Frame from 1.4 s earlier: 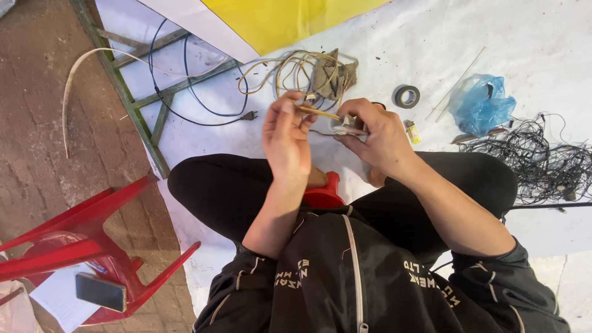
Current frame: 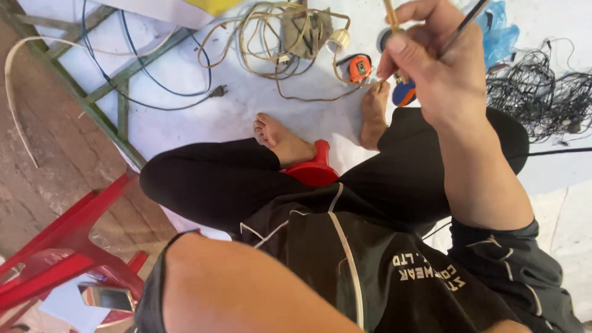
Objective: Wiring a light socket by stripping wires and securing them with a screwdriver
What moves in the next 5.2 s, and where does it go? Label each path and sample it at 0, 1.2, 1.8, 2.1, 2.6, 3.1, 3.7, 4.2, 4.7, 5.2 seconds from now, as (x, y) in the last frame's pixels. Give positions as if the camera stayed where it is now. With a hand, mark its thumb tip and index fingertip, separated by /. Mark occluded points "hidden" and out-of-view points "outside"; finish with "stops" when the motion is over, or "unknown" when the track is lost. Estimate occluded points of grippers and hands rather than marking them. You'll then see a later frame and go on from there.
blue and orange screwdriver: (442, 52) (409, 51) (389, 70) (371, 71) (369, 86) (365, 90) (367, 82) (367, 83) (368, 77) (369, 78)
beige electrical cord: (278, 46) (269, 40) (279, 48) (278, 25) (282, 40) (282, 41) (283, 43) (281, 43) (277, 45) (278, 46)
cream socket cap: (339, 40) (266, 21) stops
left hand: (418, 220)/(442, 209) (327, 69)/(326, 60) (245, 47)/(255, 43) (342, 83)/(327, 42) (283, 56)/(285, 66) (315, 80)/(306, 86) (279, 68)/(282, 67) (312, 85)/(305, 92) (323, 108)/(308, 94) (295, 103)/(310, 91)
right hand: (386, 46)/(396, 22) (355, 70)/(359, 70) (349, 79)/(353, 82) (345, 98)/(350, 92) (346, 96)/(353, 100) (345, 102)/(355, 106) stops

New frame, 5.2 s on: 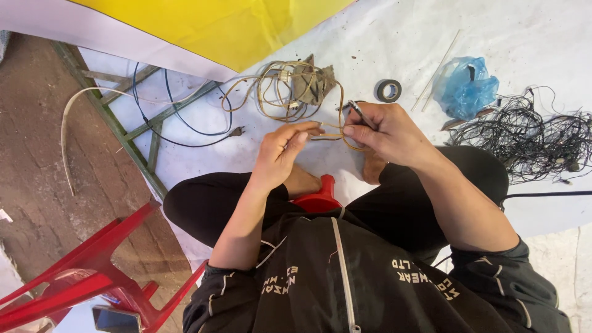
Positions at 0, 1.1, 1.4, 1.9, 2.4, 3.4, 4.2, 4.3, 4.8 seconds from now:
blue and orange screwdriver: (364, 117) (360, 116) (362, 118) (359, 124) (362, 116) (396, 115) (425, 130) (422, 130) (408, 98)
round white light socket: (293, 105) (293, 105) (293, 105) (293, 105) (293, 105) (293, 105) (293, 105) (302, 104) (308, 107)
beige electrical cord: (292, 93) (291, 92) (290, 89) (289, 92) (292, 93) (292, 94) (310, 58) (309, 58) (300, 89)
left hand: (305, 135)/(317, 126) (294, 119)/(296, 124) (312, 132)/(306, 107) (318, 124)/(312, 129) (304, 128)/(294, 129) (283, 117)/(285, 112) (300, 116)/(292, 109) (301, 117)/(295, 112) (288, 106)/(291, 102)
right hand: (346, 132)/(352, 139) (342, 133)/(347, 138) (344, 133)/(351, 139) (341, 138)/(351, 145) (347, 134)/(352, 139) (363, 129)/(366, 129) (382, 131)/(382, 139) (379, 130)/(380, 138) (368, 107)/(371, 110)

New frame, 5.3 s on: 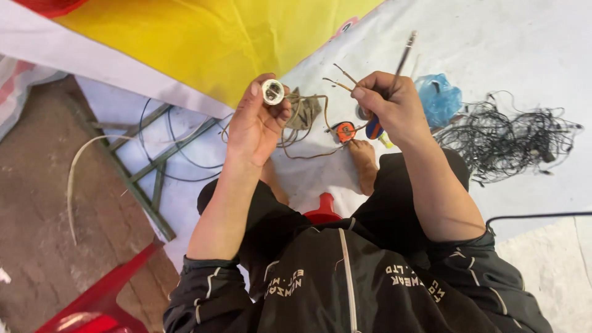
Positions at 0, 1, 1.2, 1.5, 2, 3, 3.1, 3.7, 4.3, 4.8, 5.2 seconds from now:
blue and orange screwdriver: (390, 90) (376, 116) (376, 122) (377, 121) (370, 123) (368, 126) (368, 126) (360, 130) (360, 122) (333, 135) (353, 107)
round white light socket: (272, 92) (263, 90) (265, 86) (271, 89) (275, 83) (269, 82) (269, 82) (266, 77) (254, 78) (264, 85) (267, 86)
beige electrical cord: (298, 120) (257, 99) (259, 98) (258, 98) (257, 97) stops
left hand: (253, 87)/(266, 75) (271, 108)/(293, 96) (279, 115)/(296, 98) (278, 109)/(301, 100) (292, 118)/(300, 102) (311, 132)/(303, 102) (310, 132)/(302, 102) (308, 125)/(299, 101) (303, 126)/(300, 100) (308, 126)/(312, 105) (311, 126)/(313, 107)
right hand: (354, 91)/(358, 96) (335, 120)/(338, 121) (336, 126)/(339, 124) (338, 126)/(340, 126) (329, 129)/(335, 129) (329, 130)/(334, 130) (330, 130)/(335, 131) (318, 133)/(323, 134) (322, 116)/(328, 102) (310, 114)/(311, 112) (316, 120)/(317, 117)

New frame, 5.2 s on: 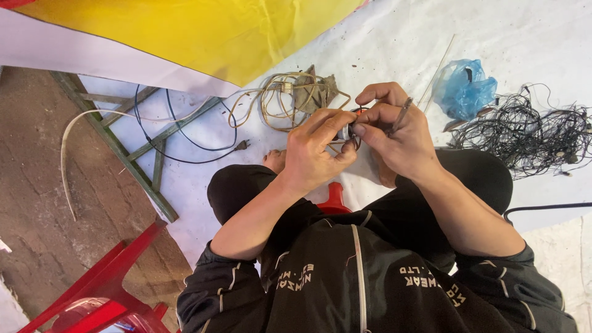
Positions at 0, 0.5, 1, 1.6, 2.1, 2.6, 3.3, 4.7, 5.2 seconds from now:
blue and orange screwdriver: (398, 120) (398, 128) (386, 143) (376, 158) (377, 161) (376, 161) (379, 161) (368, 164) (371, 165)
round white light socket: (344, 131) (339, 129) (338, 112) (338, 119) (337, 122) stops
left hand: (349, 135)/(356, 118) (345, 136)/(348, 114) (341, 123)/(339, 94) (344, 128)/(339, 106) (347, 132)/(338, 110) (346, 137)/(338, 118) (342, 138)/(344, 122) (339, 139)/(339, 124) (341, 141)/(342, 128)
right hand: (354, 129)/(355, 126) (353, 130)/(354, 131) (346, 114)/(346, 112) (346, 126)/(347, 109) (353, 120)/(347, 116) (354, 127)/(348, 116) (352, 127)/(347, 122) (349, 130)/(347, 123) (350, 130)/(347, 128)

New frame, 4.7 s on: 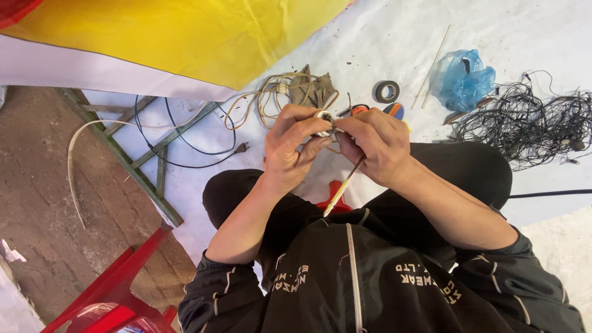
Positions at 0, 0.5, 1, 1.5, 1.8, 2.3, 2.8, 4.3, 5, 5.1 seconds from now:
blue and orange screwdriver: (361, 162) (363, 163) (364, 164) (359, 158) (353, 136) (361, 147) (373, 122) (372, 148) (314, 135) (314, 135)
round white light socket: (323, 123) (325, 125) (326, 126) (327, 118) (328, 118) (331, 118) (330, 129) (217, 91) (226, 94) (227, 94)
beige electrical cord: (282, 98) (284, 97) (285, 97) (283, 98) (285, 97) (287, 97) (284, 98) (267, 107) stops
left hand: (330, 138)/(329, 123) (332, 140)/(332, 126) (334, 139)/(333, 126) (325, 132)/(334, 130) (330, 130)/(337, 132) (330, 131)/(327, 100) (332, 140)/(329, 116) (234, 101)/(207, 77) (243, 103)/(216, 79) (244, 103)/(216, 80)
right hand: (340, 128)/(337, 122) (341, 128)/(338, 127) (345, 128)/(339, 128) (343, 126)/(340, 128) (342, 132)/(339, 134) (340, 131)/(340, 135) (341, 147)/(342, 146) (361, 135)/(363, 103) (346, 169)/(333, 137) (347, 168)/(334, 136)

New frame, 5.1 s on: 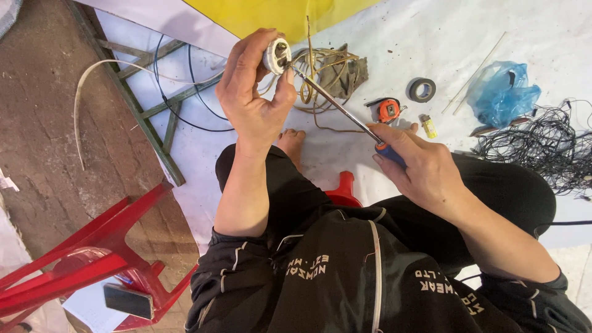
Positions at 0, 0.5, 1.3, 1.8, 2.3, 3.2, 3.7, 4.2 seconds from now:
blue and orange screwdriver: (353, 119) (356, 117) (360, 98) (356, 98) (355, 104) (353, 105) (350, 103) (343, 104)
round white light socket: (278, 56) (281, 56) (277, 56) (269, 54) (263, 53) (259, 53) (257, 45) (263, 47)
beige electrical cord: (316, 81) (314, 83) (312, 84) (309, 86) stops
left hand: (293, 70)/(272, 37) (293, 75)/(276, 36) (298, 71)/(271, 38) (293, 67)/(261, 35) (286, 66)/(251, 36) (284, 68)/(247, 37) (262, 67)/(242, 29) (268, 70)/(251, 30)
right hand: (381, 160)/(375, 125) (386, 156)/(382, 121) (402, 133)/(403, 96) (401, 133)/(399, 109) (386, 154)/(405, 113) (385, 149)/(400, 116) (384, 144)/(398, 115) (376, 142)/(376, 125)

